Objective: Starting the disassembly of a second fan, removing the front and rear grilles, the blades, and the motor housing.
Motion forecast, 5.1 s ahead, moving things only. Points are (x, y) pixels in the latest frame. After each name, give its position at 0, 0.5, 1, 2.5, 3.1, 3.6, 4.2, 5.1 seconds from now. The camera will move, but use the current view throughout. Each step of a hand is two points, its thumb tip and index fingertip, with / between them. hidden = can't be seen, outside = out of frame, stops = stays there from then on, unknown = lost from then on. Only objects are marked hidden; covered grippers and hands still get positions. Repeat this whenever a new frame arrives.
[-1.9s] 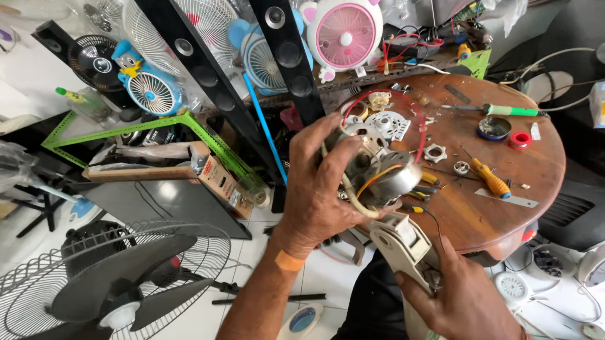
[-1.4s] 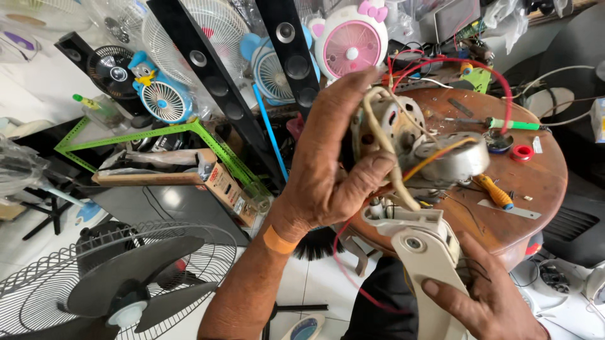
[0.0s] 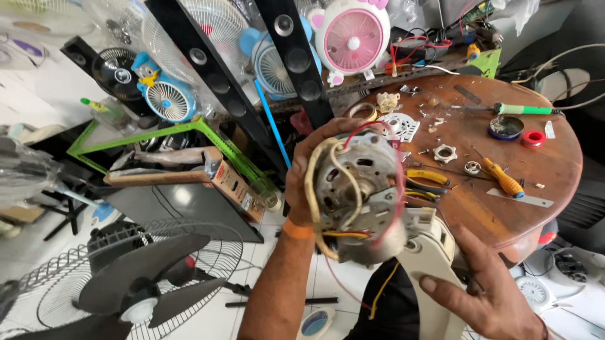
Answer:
fan motor with cream plastic neck: (402, 236) (392, 228) (412, 218) (431, 186) (397, 217) (375, 207) (364, 219) (370, 222)
yellow-handled screwdriver: (501, 178) (501, 178) (501, 178) (501, 178) (501, 178) (501, 178) (501, 157) (393, 247)
left hand: (297, 166)/(357, 122) (283, 147)/(320, 113) (298, 124)/(336, 97) (344, 172)/(377, 132) (355, 151)/(369, 142) (310, 164)/(356, 158) (305, 180)/(327, 167) (312, 185)/(329, 169)
right hand: (423, 281)/(429, 231) (416, 288)/(427, 223) (440, 277)/(443, 205) (437, 234)/(450, 200) (404, 255)/(416, 243) (499, 181)/(519, 165) (507, 170)/(518, 162) (404, 268)/(403, 241)

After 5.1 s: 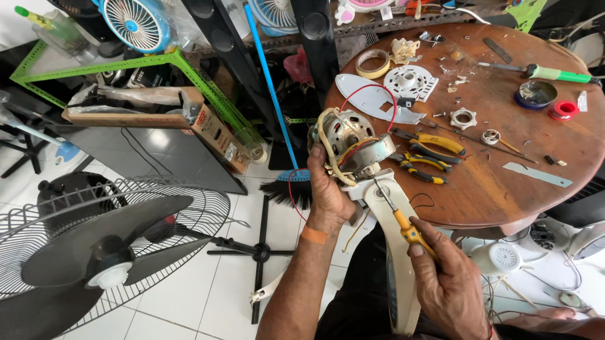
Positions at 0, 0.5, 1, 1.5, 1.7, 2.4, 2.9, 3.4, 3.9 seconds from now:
fan motor with cream plastic neck: (380, 195) (383, 196) (386, 196) (385, 197) (386, 198) (397, 202) (394, 205) (402, 210) (400, 205)
yellow-handled screwdriver: (406, 227) (408, 228) (409, 230) (404, 242) (399, 233) (419, 239) (424, 238) (435, 246) (427, 236)
left hand: (317, 146)/(337, 128) (320, 149)/(341, 130) (322, 148)/(344, 129) (318, 147)/(339, 127) (320, 147)/(344, 130) (334, 153)/(355, 132) (346, 161)/(356, 136) (359, 171)/(368, 142) (358, 167)/(361, 140)
right hand: (416, 249)/(416, 220) (421, 248)/(414, 224) (423, 249)/(415, 227) (419, 244)/(397, 231) (411, 247)/(403, 226) (413, 249)/(425, 233) (420, 250)/(427, 224) (421, 249)/(445, 241) (428, 251)/(428, 227)

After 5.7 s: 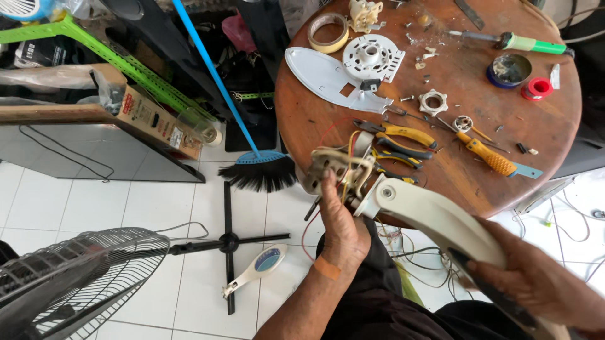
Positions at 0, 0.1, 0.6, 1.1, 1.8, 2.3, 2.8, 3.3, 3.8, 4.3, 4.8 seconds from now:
fan motor with cream plastic neck: (406, 201) (412, 198) (428, 174) (433, 171) (440, 173) (412, 171) (418, 175) (421, 174) (437, 170) stops
left hand: (328, 169)/(342, 157) (333, 167)/(346, 157) (346, 180)/(364, 168) (341, 203)/(330, 180) (368, 161)/(349, 134) (355, 150)/(353, 133) (351, 165)/(349, 146) (368, 156)/(355, 145) (400, 171)/(403, 164) (406, 194)/(411, 189) (390, 184)/(394, 181)
right hand: (471, 266)/(466, 221) (476, 267)/(468, 217) (506, 216)/(502, 174) (502, 195)/(513, 154) (382, 167)/(383, 157) (407, 159)/(408, 150) (417, 147)/(414, 146) (408, 146)/(411, 141) (404, 174)/(402, 164) (422, 187)/(420, 200) (399, 139)/(388, 114)

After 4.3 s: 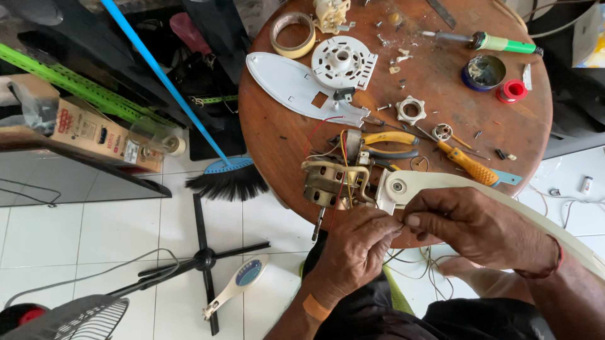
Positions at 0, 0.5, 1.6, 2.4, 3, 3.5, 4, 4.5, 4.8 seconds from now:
fan motor with cream plastic neck: (421, 185) (421, 185) (421, 185) (421, 185) (419, 154) (399, 152) (410, 178) (404, 177) (404, 181)
yellow and black long-nose pliers: hidden hidden hidden hidden (378, 197) (378, 197) (378, 197) (378, 197) (377, 184)
yellow-handled cutting pliers: (389, 144) (389, 144) (389, 144) (389, 144) (389, 144) (389, 144) (389, 144) (372, 139) (364, 139)
left hand: (395, 230)/(400, 223) (377, 220)/(381, 215) (382, 220)/(384, 218) (369, 218)/(367, 211) (335, 181)/(331, 175) (324, 192)/(327, 191) (350, 212)/(349, 208) (370, 210)/(368, 208) (367, 213)/(370, 209)
right hand: (411, 219)/(409, 231) (377, 153)/(364, 126) (398, 136)/(383, 118) outside/(540, 236) outside/(596, 164) (581, 231)/(591, 182) unknown

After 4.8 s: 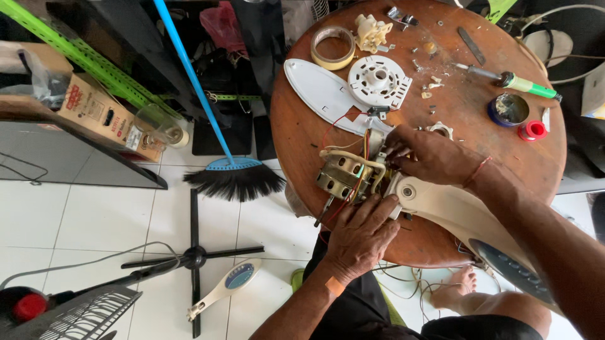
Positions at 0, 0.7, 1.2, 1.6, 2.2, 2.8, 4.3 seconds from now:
yellow and black long-nose pliers: (410, 199) (416, 166) (421, 137) (508, 280) (462, 264) (436, 240) (426, 237)
yellow-handled cutting pliers: (389, 154) (419, 138) stops
left hand: (393, 227)/(395, 223) (394, 227)/(396, 225) (396, 227)/(396, 225) (383, 216)/(383, 211) (420, 218)/(421, 213) (424, 223)/(425, 225) (423, 226)/(421, 228)
right hand: (392, 163)/(388, 149) (382, 165)/(375, 147) (428, 109)/(438, 88) (491, 291)/(484, 222) (441, 272)/(420, 256) (420, 253)/(413, 235) (412, 248)/(418, 225)

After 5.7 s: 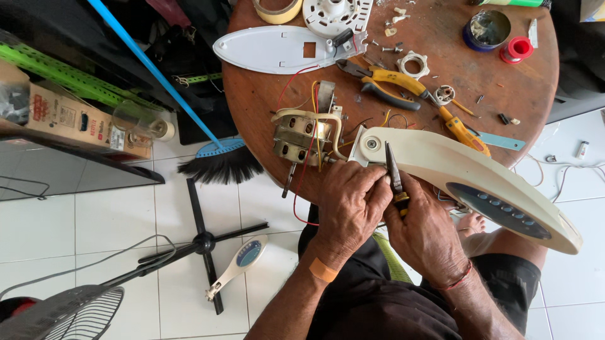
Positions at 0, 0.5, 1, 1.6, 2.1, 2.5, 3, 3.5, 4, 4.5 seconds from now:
yellow and black long-nose pliers: (398, 189) (403, 187) (404, 197) (473, 255) (453, 277) (436, 276) (432, 279) (425, 270) (415, 273) (431, 245)
left hand: (389, 174)/(387, 172) (387, 176)/(383, 183) (377, 178)/(372, 185) (377, 187)/(381, 184) (289, 192)/(292, 168) (311, 176)/(301, 163) (320, 131)/(332, 100) (314, 148)/(325, 146) (318, 144)/(348, 131) (338, 156)/(343, 145)
right hand: (383, 199)/(391, 173) (391, 203)/(403, 175) (402, 213)/(372, 209) (450, 279)/(432, 238) (441, 297)/(430, 261) (427, 296)/(431, 258) (422, 297)/(414, 265) (417, 289)/(419, 258) (406, 291)/(405, 265) (417, 262)/(425, 232)

